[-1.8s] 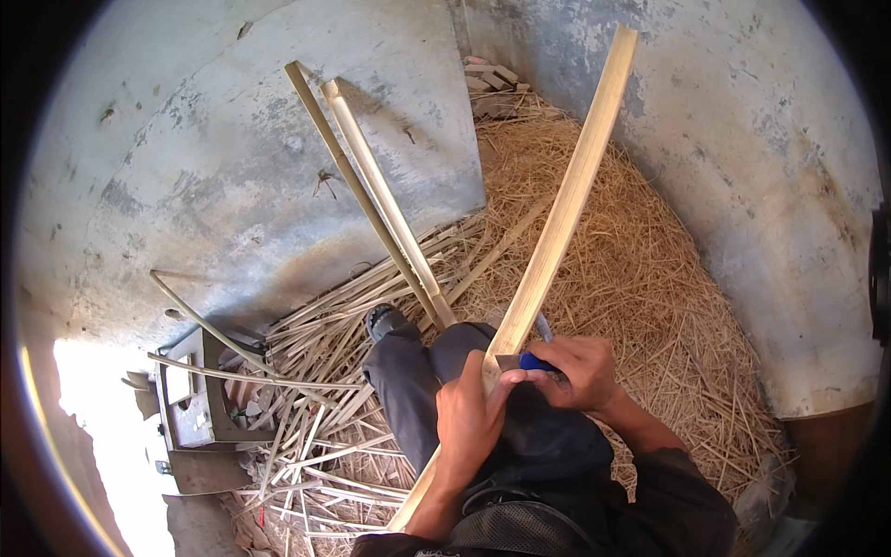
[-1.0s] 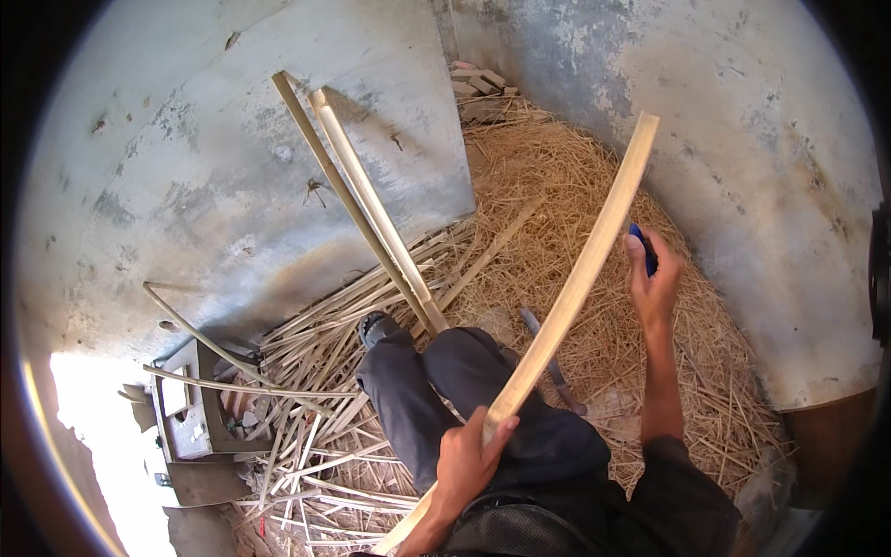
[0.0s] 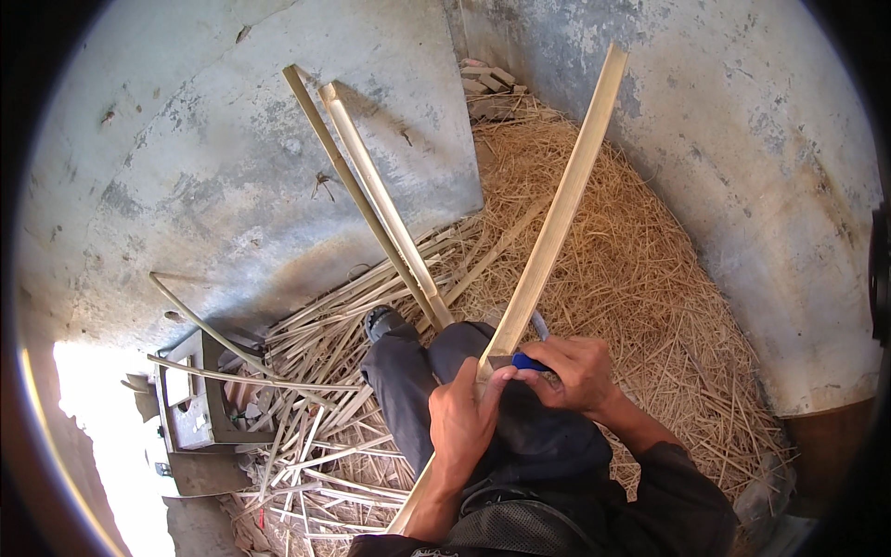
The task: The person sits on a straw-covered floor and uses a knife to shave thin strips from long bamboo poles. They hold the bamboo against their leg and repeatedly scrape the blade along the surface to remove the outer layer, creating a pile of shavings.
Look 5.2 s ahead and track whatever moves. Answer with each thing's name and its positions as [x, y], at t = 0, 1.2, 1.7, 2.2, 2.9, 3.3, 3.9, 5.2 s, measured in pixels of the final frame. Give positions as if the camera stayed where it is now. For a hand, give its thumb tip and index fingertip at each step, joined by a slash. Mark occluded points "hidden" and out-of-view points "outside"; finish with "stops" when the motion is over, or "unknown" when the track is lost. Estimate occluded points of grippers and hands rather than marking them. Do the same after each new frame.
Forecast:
wide pale bamboo strip: [515, 320] [479, 368] [460, 419] [463, 343] [502, 310] [509, 299] [510, 299] [513, 310]
blue utility knife: [529, 362] [557, 264] [620, 203] [577, 272] [523, 358] [528, 363] [545, 339] [544, 333]
left hand: [508, 368]/[482, 389] [464, 418]/[448, 437] [445, 462]/[435, 470] [467, 390]/[446, 405] [499, 366]/[475, 375] [508, 369]/[477, 380] [505, 376]/[474, 394] [506, 381]/[476, 398]
right hand: [515, 371]/[529, 351] [543, 266]/[551, 261] [603, 193]/[608, 203] [571, 276]/[574, 278] [510, 374]/[516, 346] [515, 377]/[522, 350] [532, 355]/[540, 321] [531, 347]/[535, 315]

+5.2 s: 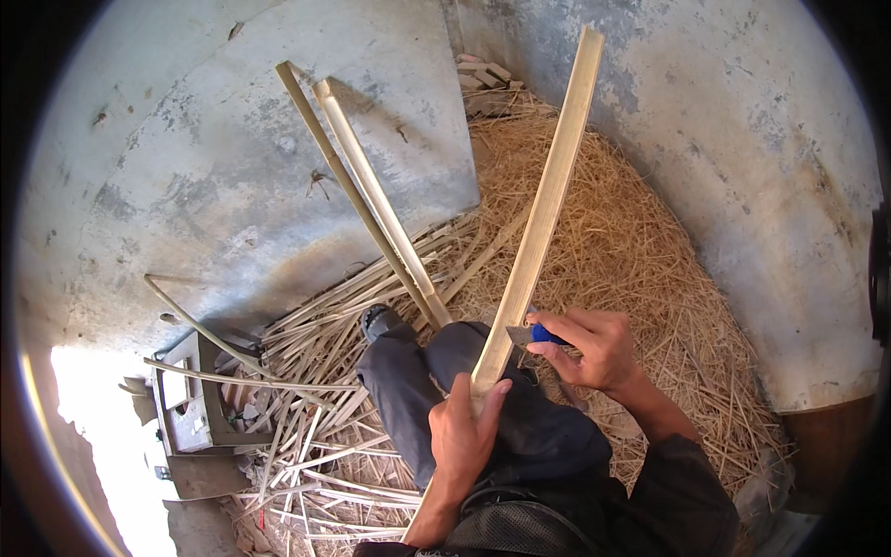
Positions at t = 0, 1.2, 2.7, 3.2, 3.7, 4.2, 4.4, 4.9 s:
wide pale bamboo strip: [512, 311] [473, 340] [482, 331] [498, 317] [495, 321] [490, 327] [490, 336] [492, 337]
blue utility knife: [544, 334] [560, 303] [593, 285] [506, 379] [505, 375] [501, 375] [525, 331] [552, 319]
left hand: [506, 383]/[476, 399] [469, 406]/[452, 416] [471, 397]/[469, 410] [495, 385]/[482, 383] [486, 381]/[477, 390] [479, 385]/[468, 394] [483, 395]/[467, 406] [482, 404]/[464, 413]
right hand: [531, 349]/[536, 316] [540, 311]/[543, 292] [570, 289]/[578, 275] [497, 391]/[500, 364] [500, 389]/[502, 361] [493, 389]/[498, 362] [522, 329]/[530, 312] [536, 323]/[544, 303]

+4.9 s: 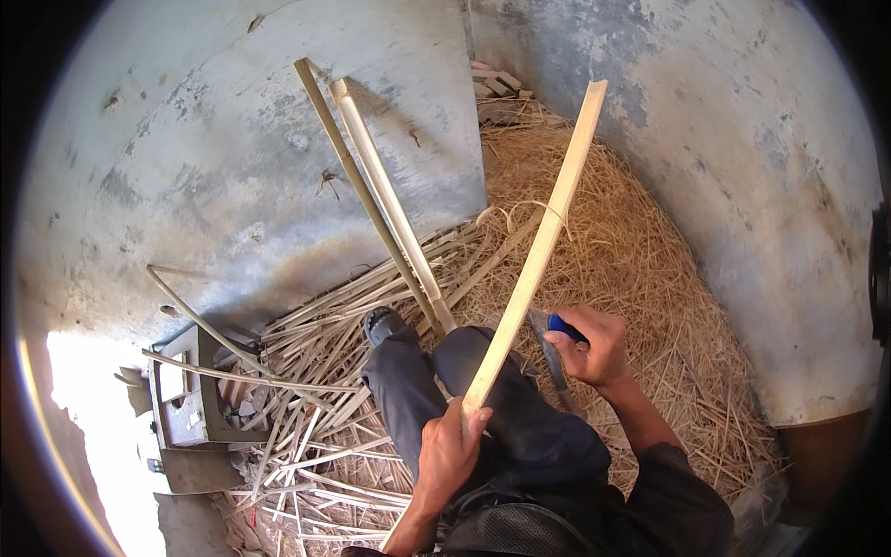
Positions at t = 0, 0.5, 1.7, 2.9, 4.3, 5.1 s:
wide pale bamboo strip: [501, 343] [513, 363] [515, 322] [510, 380] [496, 378] [282, 271]
blue utility knife: [562, 327] [604, 265] [523, 365] [638, 213] [592, 244] [601, 301]
left hand: [489, 408]/[471, 417] [489, 430]/[473, 427] [526, 375]/[507, 370] [496, 433]/[469, 440] [486, 425]/[464, 435] [302, 320]/[298, 325]
right hand: [546, 330]/[555, 311] [584, 268]/[592, 252] [517, 375]/[524, 353] [625, 207]/[626, 204] [579, 243]/[583, 240] [589, 307]/[596, 305]

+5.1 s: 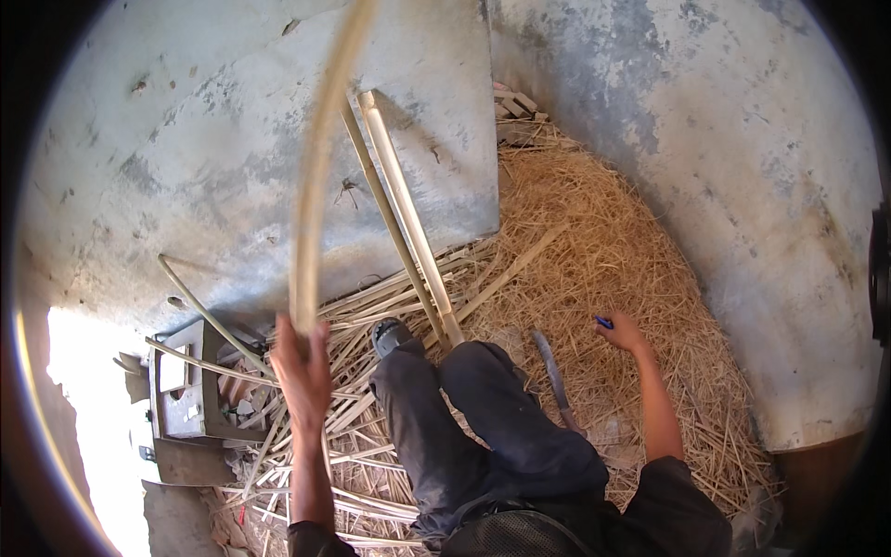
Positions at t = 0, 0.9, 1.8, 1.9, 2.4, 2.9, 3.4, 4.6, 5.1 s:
wide pale bamboo strip: [303, 272] [488, 162] [453, 178] [441, 175] [450, 176] stops
narrow green-backed bamboo strip: [386, 212] [386, 212] [386, 212] [386, 212] [389, 201] [364, 209] [180, 274] [533, 353] [531, 353]
blue utility knife: [606, 323] [599, 379] [587, 403] [582, 402] [594, 404] [591, 403] [591, 401] [613, 299] [610, 299]
left hand: [318, 322]/[313, 326] [483, 174]/[492, 179] [452, 205]/[448, 197] [446, 201]/[442, 193] [385, 169]/[371, 166] [344, 169]/[350, 172] [92, 212]/[96, 191] outside outside
right hand: [594, 328]/[601, 326] [587, 383]/[594, 377] [573, 407]/[580, 400] [572, 409]/[578, 401] [581, 409]/[589, 403] [580, 408]/[587, 401] [580, 406]/[586, 403] [596, 277]/[573, 279] [591, 277]/[592, 287]

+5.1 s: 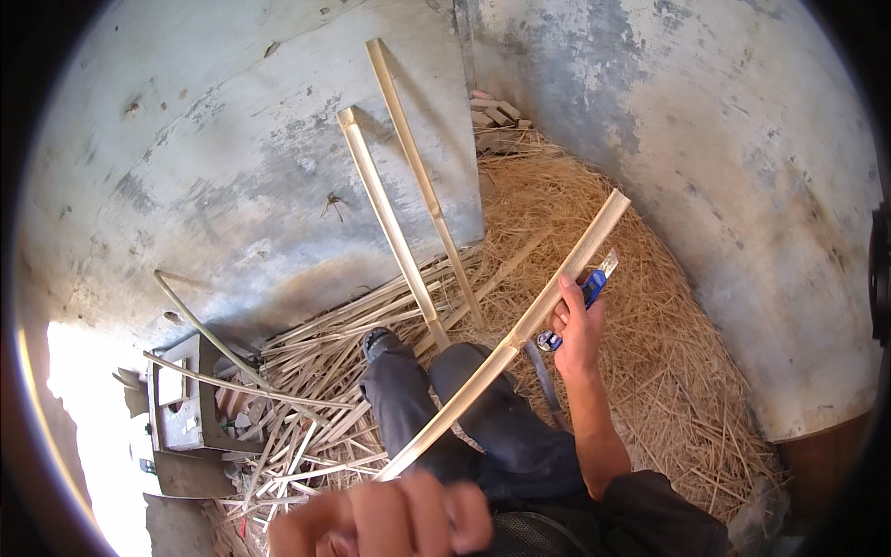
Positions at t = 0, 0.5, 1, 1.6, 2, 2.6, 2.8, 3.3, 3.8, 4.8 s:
narrow green-backed bamboo strip: [507, 352] [492, 353] [492, 365] [493, 369] [489, 376] [469, 414] [471, 398] [485, 380] [480, 400] [465, 426]
blue utility knife: [585, 297] [584, 300] [547, 358] [533, 358] [532, 356] [627, 258] [551, 336] [521, 371] [557, 323] [643, 255]
left hand: outside [488, 352]/[507, 372] [490, 367]/[489, 382] [496, 377]/[485, 376] [496, 382]/[480, 383] [475, 410]/[468, 416] [475, 394]/[469, 401] [488, 388]/[474, 394] [487, 402]/[474, 410] [470, 421]/[462, 430]
right hand: [565, 276]/[566, 286] [582, 282]/[571, 284] [530, 369]/[539, 345] [521, 372]/[530, 345] [523, 367]/[533, 345] [608, 261]/[614, 256] [541, 343]/[550, 328] [510, 383]/[518, 361] [545, 332]/[555, 317] [627, 251]/[627, 251]

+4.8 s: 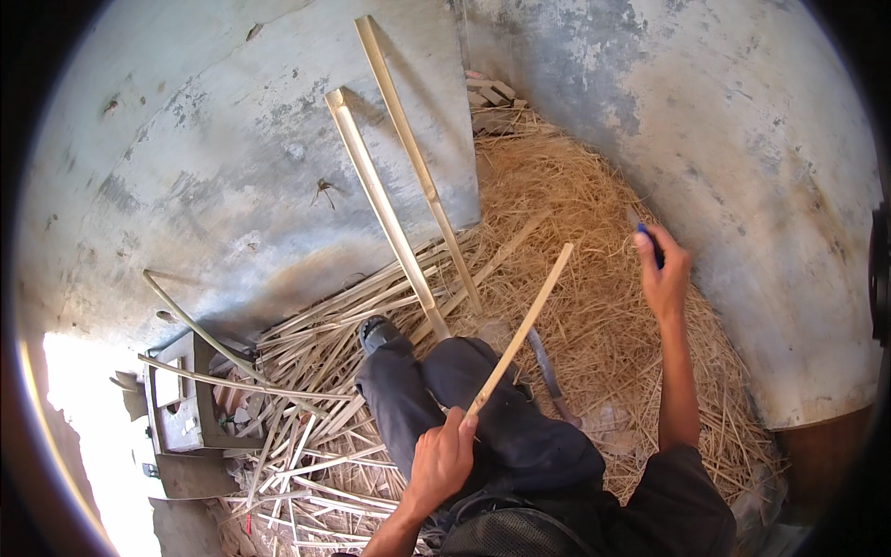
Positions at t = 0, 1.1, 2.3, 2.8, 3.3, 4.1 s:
narrow green-backed bamboo strip: [466, 421] [485, 378] [487, 376] [481, 380] [474, 428] [481, 384]
blue utility knife: [649, 242] [523, 356] [524, 365] [522, 358] [621, 241] [517, 368]
left hand: [472, 419]/[464, 427] [484, 384]/[483, 397] [490, 384]/[481, 393] [487, 386]/[475, 396] [477, 425]/[468, 433] [489, 388]/[474, 397]
right hand: [633, 238]/[631, 237] [513, 366]/[522, 347] [511, 375]/[520, 354] [510, 370]/[521, 348] [604, 242]/[602, 240] [506, 380]/[516, 358]

